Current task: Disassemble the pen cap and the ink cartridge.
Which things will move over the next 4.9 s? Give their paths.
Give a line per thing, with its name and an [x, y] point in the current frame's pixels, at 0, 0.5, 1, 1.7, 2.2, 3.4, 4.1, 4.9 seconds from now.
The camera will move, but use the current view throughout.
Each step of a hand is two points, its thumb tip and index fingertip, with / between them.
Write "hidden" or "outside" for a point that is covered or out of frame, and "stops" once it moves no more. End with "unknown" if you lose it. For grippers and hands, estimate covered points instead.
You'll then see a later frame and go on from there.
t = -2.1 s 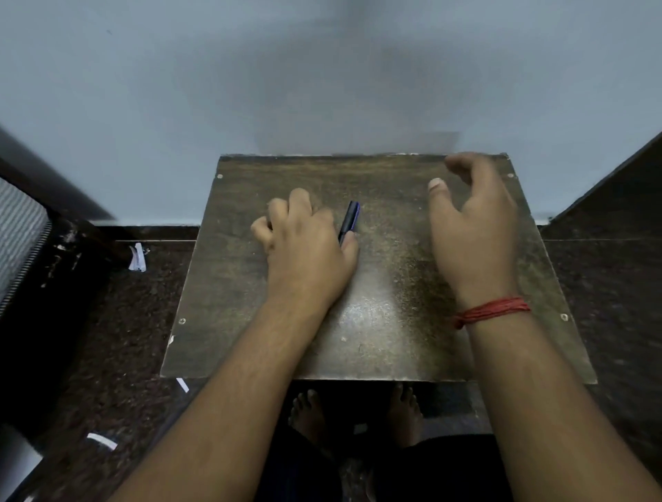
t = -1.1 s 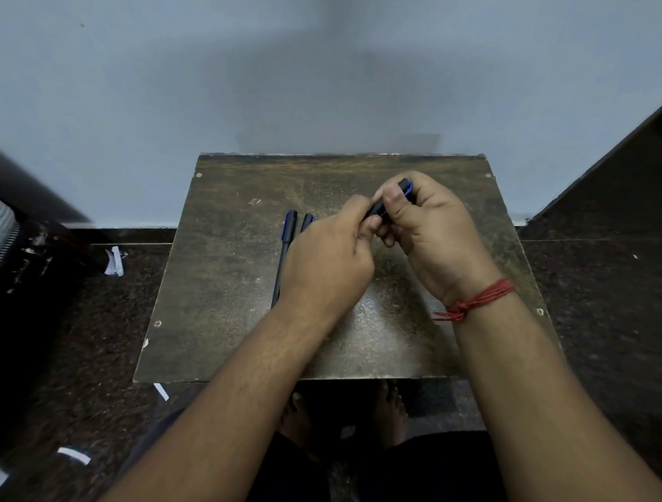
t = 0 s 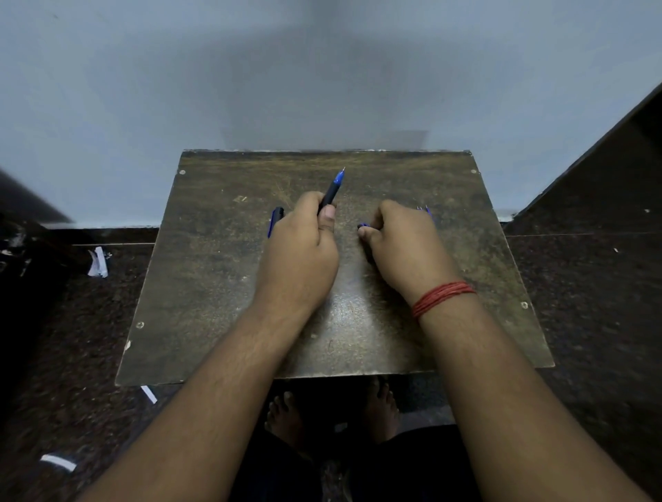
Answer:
black pen barrel: [323, 205] [341, 219] [353, 217] [343, 215] [342, 217] [346, 216] [333, 211] [333, 212]
black pen cap with blue clip: [363, 227] [371, 246] stops
black pen grip with blue tip: [334, 186] [356, 204] [375, 200] [362, 198] [361, 199] [365, 200] [433, 169] [385, 241]
left hand: [328, 204]/[336, 210] [350, 216]/[350, 226] [358, 217]/[366, 225] [351, 215]/[356, 226] [347, 218]/[350, 228] [351, 220]/[354, 223] [334, 209]/[340, 214] [336, 208]/[340, 216]
right hand: [361, 224]/[374, 227] [357, 186]/[361, 202] [363, 203]/[361, 197] [357, 201]/[364, 171] [347, 200]/[361, 186] [355, 198]/[371, 177] [430, 162]/[445, 156] [391, 197]/[394, 202]

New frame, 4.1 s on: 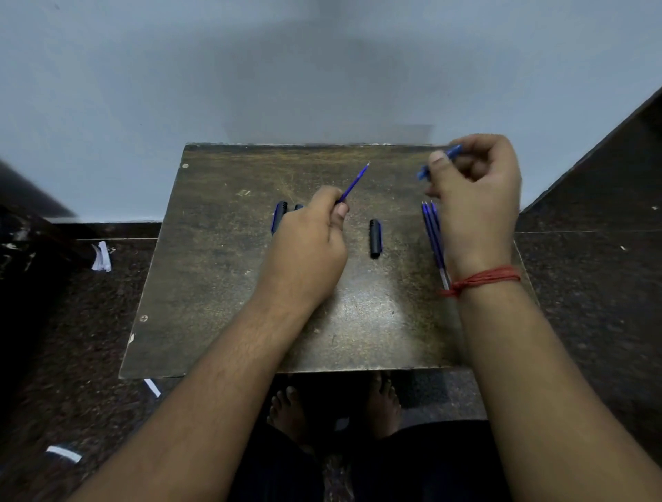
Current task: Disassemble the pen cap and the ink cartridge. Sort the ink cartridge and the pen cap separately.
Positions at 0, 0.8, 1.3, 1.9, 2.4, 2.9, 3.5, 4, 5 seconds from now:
black pen barrel: [337, 205] [337, 206] [346, 207] [351, 218] stops
black pen grip with blue tip: [440, 162] [388, 235] stops
blue ink cartridge: [355, 182] [354, 183] [369, 178] [483, 187] [480, 203] [482, 204] hidden hidden hidden
blue ink cartridge: [437, 240] [437, 240] [437, 240] [437, 240] [437, 240] [437, 240] [428, 246] [428, 246] [424, 211]
left hand: [338, 203]/[344, 208] [341, 202]/[345, 210] [350, 208]/[353, 212] [358, 214]/[361, 221] [357, 215]/[358, 221] [357, 214]/[360, 222] [356, 213]/[358, 221] [356, 213]/[359, 220] [362, 213]/[359, 220]
right hand: [436, 156]/[452, 149] [396, 191]/[399, 196] [359, 187]/[365, 194] [485, 190]/[486, 198] [481, 206]/[490, 212] [481, 203]/[491, 210] [425, 217]/[439, 226] [441, 221]/[441, 226] [420, 186]/[421, 198]

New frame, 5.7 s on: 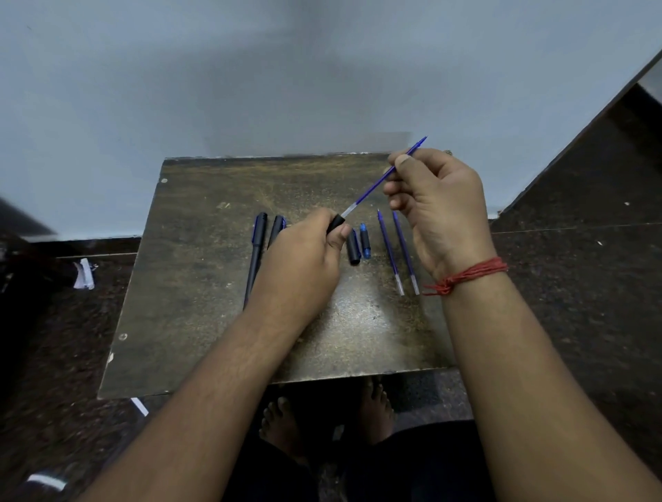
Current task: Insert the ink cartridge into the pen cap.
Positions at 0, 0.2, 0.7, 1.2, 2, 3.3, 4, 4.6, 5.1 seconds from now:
black pen barrel: [335, 223] [335, 222] [326, 216] [327, 221] [319, 212] [331, 222] [335, 234] [334, 230] [335, 228]
black pen grip with blue tip: [365, 241] [365, 241] [365, 241] [365, 241] [361, 230] [356, 192] [358, 219] stops
blue ink cartridge: [385, 176] [367, 184] [345, 190] [345, 202] [335, 189] [342, 213] hidden hidden hidden
left hand: [346, 223]/[340, 231] [345, 222]/[342, 226] [335, 215]/[334, 219] [336, 219]/[337, 221] [324, 213]/[330, 208] [339, 222]/[344, 217] [349, 233]/[339, 236] stops
right hand: [397, 163]/[393, 163] [372, 176]/[367, 178] [332, 203]/[337, 209] [354, 183]/[354, 187] [361, 223]/[367, 218] [363, 187]/[359, 181] [365, 210]/[360, 213] [347, 198]/[367, 221] [356, 199]/[361, 201]

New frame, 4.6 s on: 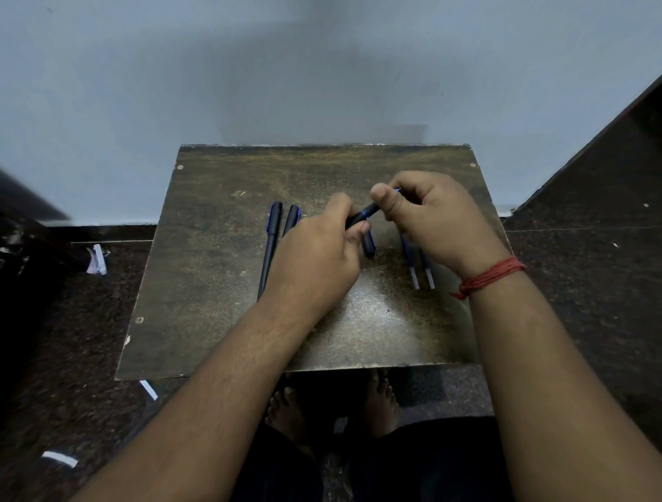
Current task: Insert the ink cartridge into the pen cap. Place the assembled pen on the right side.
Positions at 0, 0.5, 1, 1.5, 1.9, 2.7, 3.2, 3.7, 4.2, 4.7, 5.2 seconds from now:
black pen barrel: [352, 220] [353, 219] [352, 219] [356, 222] [353, 222] [325, 205] [319, 202] [347, 205] [328, 199] [364, 205] [462, 217]
black pen cap with blue clip: [368, 241] [368, 241] [368, 241] [368, 241] [368, 241] [368, 241] [385, 182] [381, 170] [350, 167] [381, 151] [455, 191]
black pen grip with blue tip: [374, 208] [376, 205] [376, 205] [374, 213] [372, 212] [345, 188] [340, 181] hidden hidden hidden hidden
left hand: [366, 221]/[354, 226] [366, 220]/[354, 225] [364, 220]/[354, 225] [366, 225]/[355, 225] [363, 222]/[352, 227] [335, 205]/[321, 214] [329, 199]/[320, 208] [348, 208]/[337, 217] [328, 201]/[321, 209] [368, 217]/[356, 209] [307, 202]/[297, 211]
right hand: [367, 188]/[385, 213] [375, 189]/[380, 192] [374, 204]/[370, 199] [367, 195]/[378, 213] [372, 194]/[378, 207] [378, 173]/[382, 179] [389, 173]/[385, 163] [386, 169]/[384, 155] [336, 188]/[350, 150] [362, 170]/[384, 160] [457, 203]/[468, 203]

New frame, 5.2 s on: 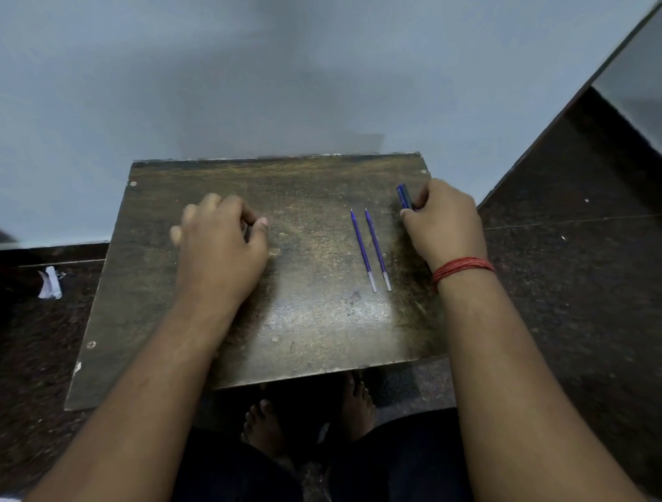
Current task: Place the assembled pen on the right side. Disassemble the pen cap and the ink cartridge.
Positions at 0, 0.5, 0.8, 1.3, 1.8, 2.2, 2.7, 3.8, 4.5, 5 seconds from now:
black pen barrel: [413, 221] [407, 238] hidden hidden hidden [402, 235] stops
black pen cap with blue clip: [404, 198] [395, 205] hidden hidden hidden [393, 207] stops
black pen barrel: hidden [231, 311] [231, 312] [256, 230] [290, 222] [301, 227] [304, 216] [274, 205] [308, 224] [303, 218]
black pen cap with blue clip: [250, 226] [253, 224] [250, 226] [259, 209] [298, 197] [312, 199] [319, 189] [326, 245] stops
black pen grip with blue tip: hidden hidden hidden hidden hidden hidden hidden [277, 191] [324, 211] [318, 205]
left hand: [263, 215]/[255, 223] [253, 219]/[244, 231] [259, 227]/[244, 236] [270, 216]/[251, 226] [292, 217]/[301, 216] [304, 214]/[313, 231] [312, 208]/[329, 232] [272, 204]/[290, 216] [304, 219]/[311, 239] [296, 217]/[304, 235]
right hand: [408, 208]/[419, 207] [397, 194]/[416, 194] [374, 186]/[390, 193] [364, 183]/[372, 188] [322, 170]/[320, 187] [302, 193]/[306, 206] [312, 189]/[307, 198] [314, 200]/[329, 209] [317, 207]/[319, 210] [316, 217]/[309, 201]

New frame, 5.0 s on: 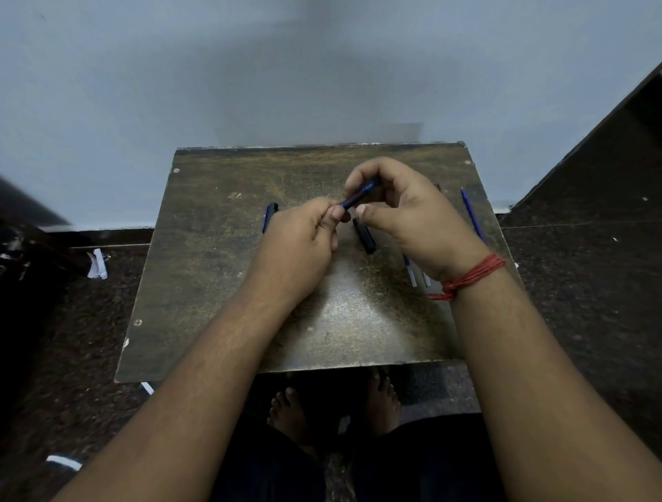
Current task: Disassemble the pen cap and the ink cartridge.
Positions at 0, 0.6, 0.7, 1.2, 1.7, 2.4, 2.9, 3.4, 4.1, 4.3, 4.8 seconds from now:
black pen barrel: [342, 207] [340, 210] [339, 210] [341, 211] [338, 209] [334, 202] [315, 193] [322, 196] [343, 205] [343, 204] [331, 203]
black pen grip with blue tip: [360, 194] [358, 198] [358, 196] [362, 194] [359, 192] [400, 157] [372, 213] [371, 232] stops
thin dark ink cartridge: hidden hidden hidden hidden hidden [352, 185] [329, 173] [338, 176] [374, 180] [377, 173] [477, 184]
left hand: [335, 206]/[342, 225] [335, 208]/[348, 223] [335, 210]/[347, 222] [340, 211]/[351, 219] [338, 210]/[346, 217] [329, 205]/[346, 191] [309, 195]/[325, 181] [318, 196]/[332, 182] [338, 208]/[354, 194] [337, 207]/[352, 193] [329, 203]/[336, 197]
right hand: [356, 206]/[350, 189] [354, 191]/[357, 193] [362, 195]/[357, 187] [362, 192]/[362, 181] [359, 186]/[364, 183] [405, 156]/[413, 142] [373, 207]/[374, 194] [370, 171]/[365, 186] [390, 157]/[388, 161] [366, 178]/[363, 172] [473, 163]/[476, 167]

